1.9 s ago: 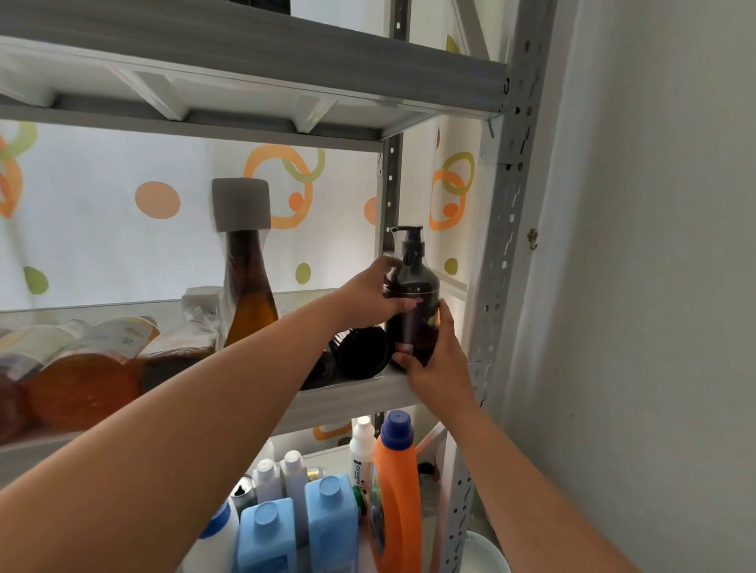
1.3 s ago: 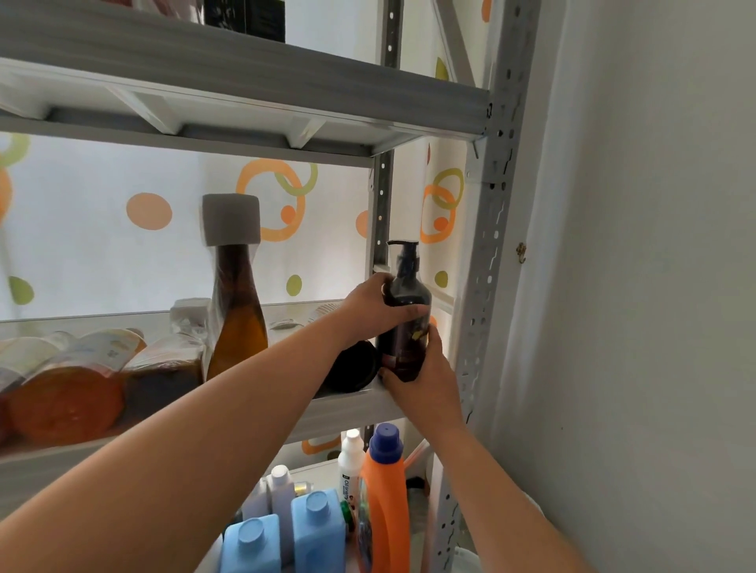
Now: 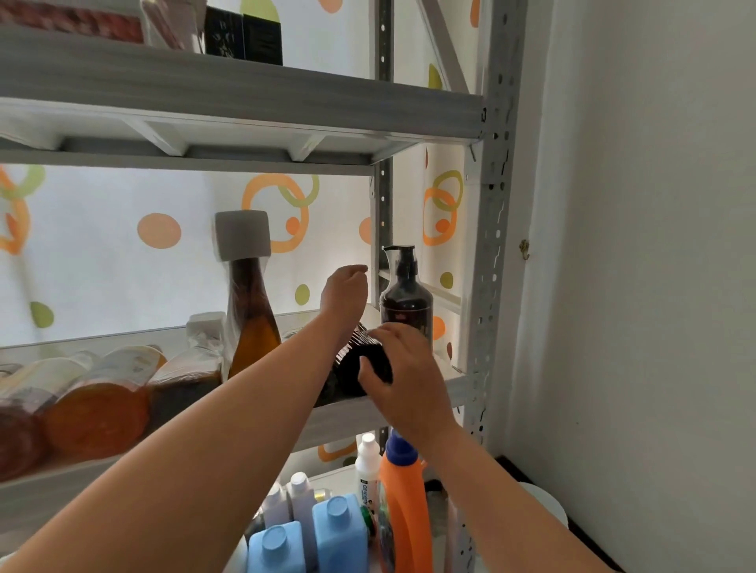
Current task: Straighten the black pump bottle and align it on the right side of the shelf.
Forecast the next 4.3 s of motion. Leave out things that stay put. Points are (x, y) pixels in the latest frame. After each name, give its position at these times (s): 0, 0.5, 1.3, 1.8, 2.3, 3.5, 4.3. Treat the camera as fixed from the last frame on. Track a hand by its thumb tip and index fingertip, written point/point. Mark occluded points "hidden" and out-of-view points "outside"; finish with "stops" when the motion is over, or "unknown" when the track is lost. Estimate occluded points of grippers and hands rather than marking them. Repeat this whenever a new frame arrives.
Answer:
black pump bottle: (358, 360) (349, 357) (356, 341) (354, 330) stops
left hand: (358, 277)/(370, 265) (350, 312)/(353, 306) (355, 287)/(349, 274) (377, 271)/(373, 274) (392, 280)/(380, 270) (389, 286)/(374, 269) (359, 296)/(378, 270)
right hand: (364, 355)/(371, 333) (351, 376)/(356, 338) (361, 386)/(369, 352) (372, 404)/(368, 379) (360, 393)/(370, 362) (346, 384)/(377, 347) (357, 382)/(379, 341)

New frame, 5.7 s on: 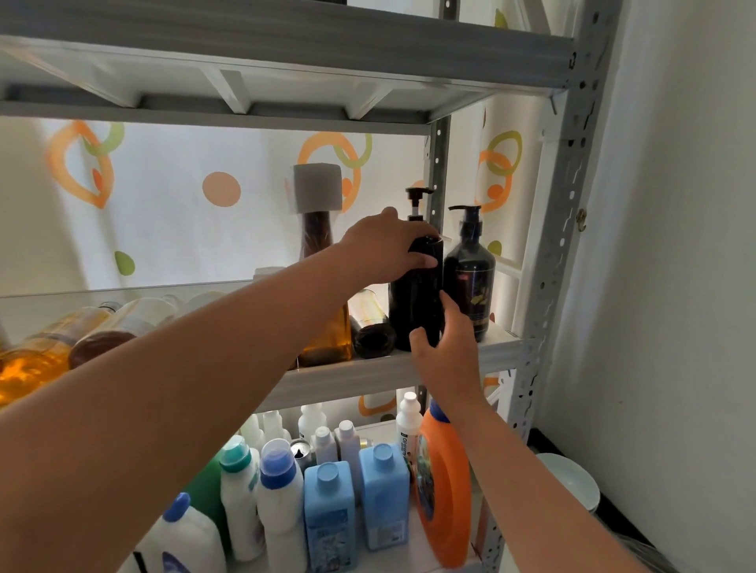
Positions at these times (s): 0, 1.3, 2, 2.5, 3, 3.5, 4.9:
green bottle with white label: (371, 327) (371, 327) (362, 339) (367, 311) (371, 300) (371, 295) (370, 288)
left hand: (436, 255)/(437, 224) (428, 247)/(427, 230) (369, 278)/(376, 270) (359, 264)/(359, 261) (366, 251)/(365, 234) (366, 225)/(368, 209) (373, 198)/(362, 158)
right hand: (418, 322)/(442, 284) (425, 327)/(440, 298) (366, 366)/(362, 325) (361, 365)/(365, 327) (369, 361)/(375, 331) (365, 367)/(369, 338) (357, 329)/(392, 304)

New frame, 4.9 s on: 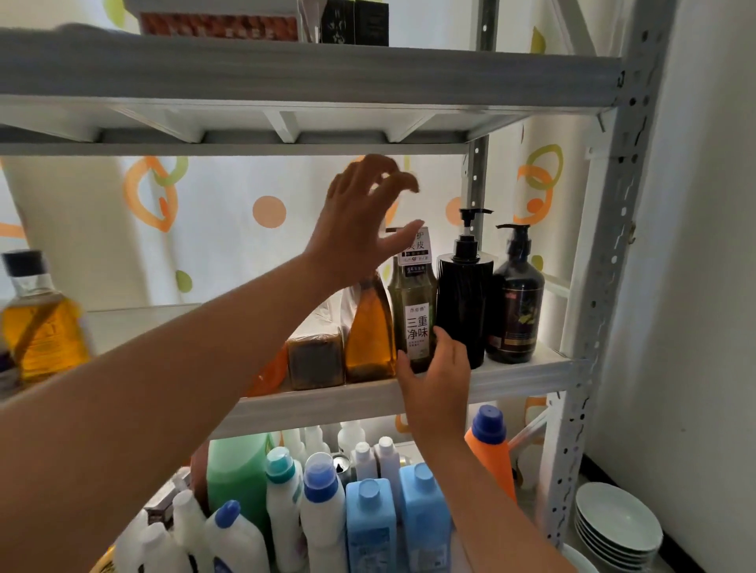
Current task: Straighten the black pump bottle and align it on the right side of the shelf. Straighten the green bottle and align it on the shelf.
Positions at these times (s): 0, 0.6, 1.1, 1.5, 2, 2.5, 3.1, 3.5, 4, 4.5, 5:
amber bottle with foam-wrapped top: (367, 313) (365, 299) stops
brown bottle with foam-wrapped top: (315, 345) (315, 345) (301, 351) (308, 325) (316, 312) (313, 302) (317, 300) (315, 300) (315, 299) (311, 299) (306, 296)
left hand: (420, 222)/(411, 185) (386, 331)/(363, 293) (315, 293)/(325, 273) (313, 281)/(306, 270) (309, 247)/(293, 240) (329, 268)/(311, 281) (337, 311)/(317, 265) (334, 309)/(320, 292) (333, 307)/(321, 293) (328, 312)/(321, 295) (324, 307)/(318, 288)
right hand: (402, 347)/(436, 323) (401, 345)/(427, 333) (282, 368)/(287, 327) (284, 369)/(278, 309) (290, 373)/(288, 337) (304, 368)/(290, 336) (327, 411)/(301, 371) (387, 383)/(380, 358) (349, 276)/(369, 246) (337, 280)/(362, 259) (344, 273)/(365, 267)

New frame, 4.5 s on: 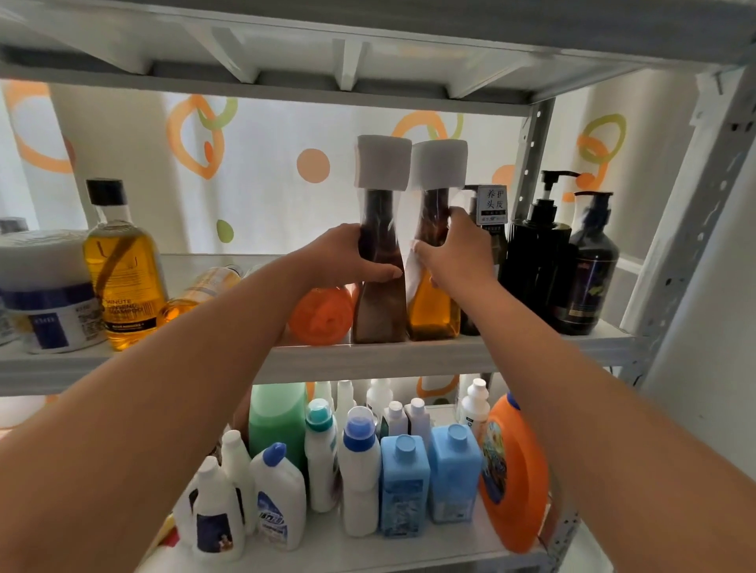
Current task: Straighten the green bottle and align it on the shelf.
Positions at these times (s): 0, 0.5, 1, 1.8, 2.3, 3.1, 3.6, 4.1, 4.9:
green bottle with white label: (491, 225) (491, 225) (491, 225) (491, 225) (491, 225) (497, 259) (495, 253) (505, 312) (505, 312)
amber bottle with foam-wrapped top: (433, 254) (433, 254) (425, 250) (423, 247) (424, 249) (431, 253) (431, 253) (428, 254) (445, 240)
brown bottle with foam-wrapped top: (379, 254) (376, 252) (376, 249) (373, 251) (372, 250) (384, 252) (388, 250) (375, 248) (389, 231)
left hand: (402, 268)/(391, 251) (398, 263)/(387, 244) (398, 263)/(385, 239) (396, 261)/(385, 240) (393, 252)/(379, 236) (411, 274)/(377, 234) (411, 274)/(379, 233) (402, 272)/(370, 238) (430, 229)/(413, 218)
right hand: (413, 236)/(438, 217) (421, 229)/(441, 225) (407, 222)/(427, 220) (428, 246)/(424, 235) (409, 229)/(433, 221) (470, 248)/(500, 220) (472, 258)/(509, 216) (404, 206)/(459, 174) (427, 183)/(478, 156)

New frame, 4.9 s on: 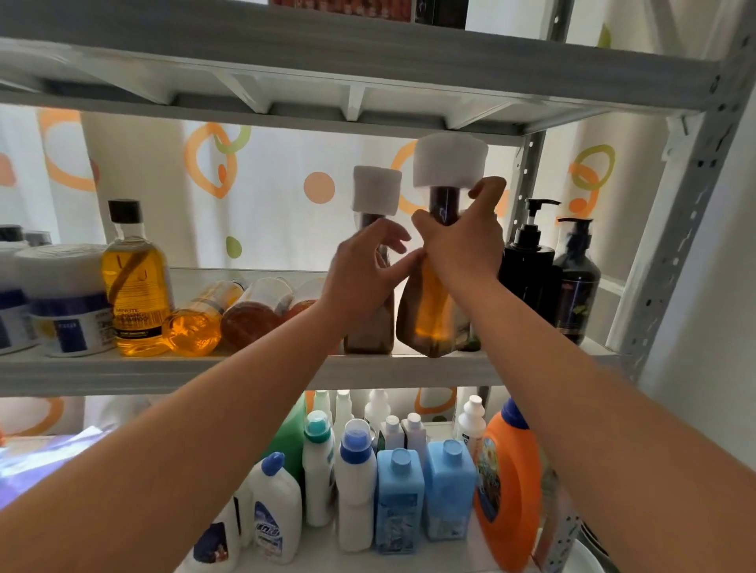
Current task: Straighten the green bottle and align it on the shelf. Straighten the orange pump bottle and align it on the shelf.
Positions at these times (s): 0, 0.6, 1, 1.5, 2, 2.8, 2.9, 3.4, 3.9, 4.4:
green bottle with white label: (474, 337) (474, 337) (474, 337) (474, 337) (474, 337) (479, 289) (478, 290) (474, 291) stops
amber bottle with foam-wrapped top: (437, 260) (431, 273) (427, 270) stops
orange pump bottle with white label: (307, 302) (307, 302) (307, 302) (307, 302) (307, 302) (307, 302) (307, 302) (307, 302) (307, 302) (303, 333)
left hand: (422, 250)/(407, 240) (444, 275)/(425, 250) (447, 263)/(408, 249) (425, 259)/(394, 246) (392, 289)/(367, 265) (450, 283)/(444, 239) (449, 285)/(444, 243) (431, 283)/(443, 245) (430, 264)/(415, 270) (304, 282)/(300, 272)
right hand: (420, 209)/(466, 187) (430, 212)/(435, 194) (401, 220)/(432, 199) (407, 230)/(441, 191) (406, 236)/(460, 181) (447, 241)/(473, 233) (446, 237)/(479, 233) (448, 229)/(472, 234) (457, 229)/(504, 200) (308, 322)/(311, 282)

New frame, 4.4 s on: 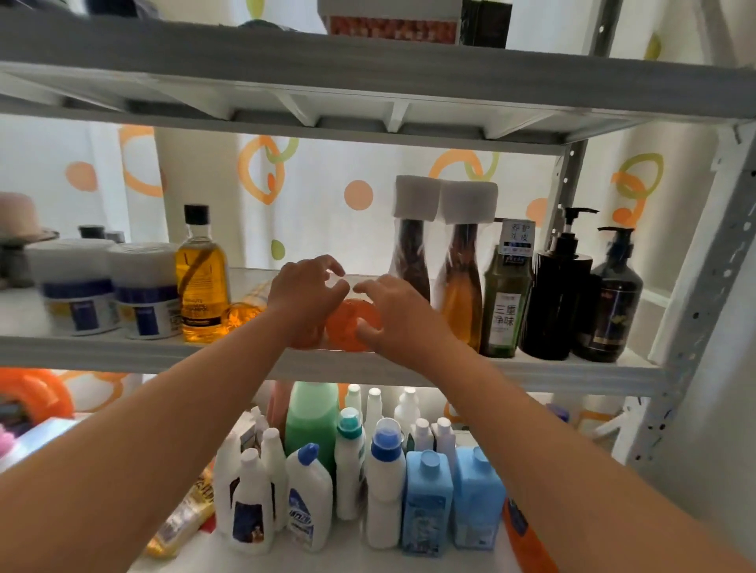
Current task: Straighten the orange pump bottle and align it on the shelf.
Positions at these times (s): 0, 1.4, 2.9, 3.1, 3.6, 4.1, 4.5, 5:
orange pump bottle with white label: (351, 324) (357, 287) (356, 296) stops
amber pump bottle with silver label: (307, 336) (307, 336) (296, 293) (296, 292) (302, 287) (303, 281) (299, 276) (299, 283)
left hand: (346, 281)/(342, 273) (364, 239)/(348, 241) (298, 210)/(320, 242) (303, 246)/(303, 253) (321, 259)/(317, 263) (315, 243)/(291, 234) (312, 237)/(308, 243) (312, 250)/(316, 241)
right hand: (350, 317)/(353, 281) (343, 346)/(342, 301) (277, 338)/(276, 299) (289, 332)/(278, 283) (284, 358)/(281, 309) (287, 360)/(277, 305) (289, 369)/(277, 314) (285, 398)/(277, 340)

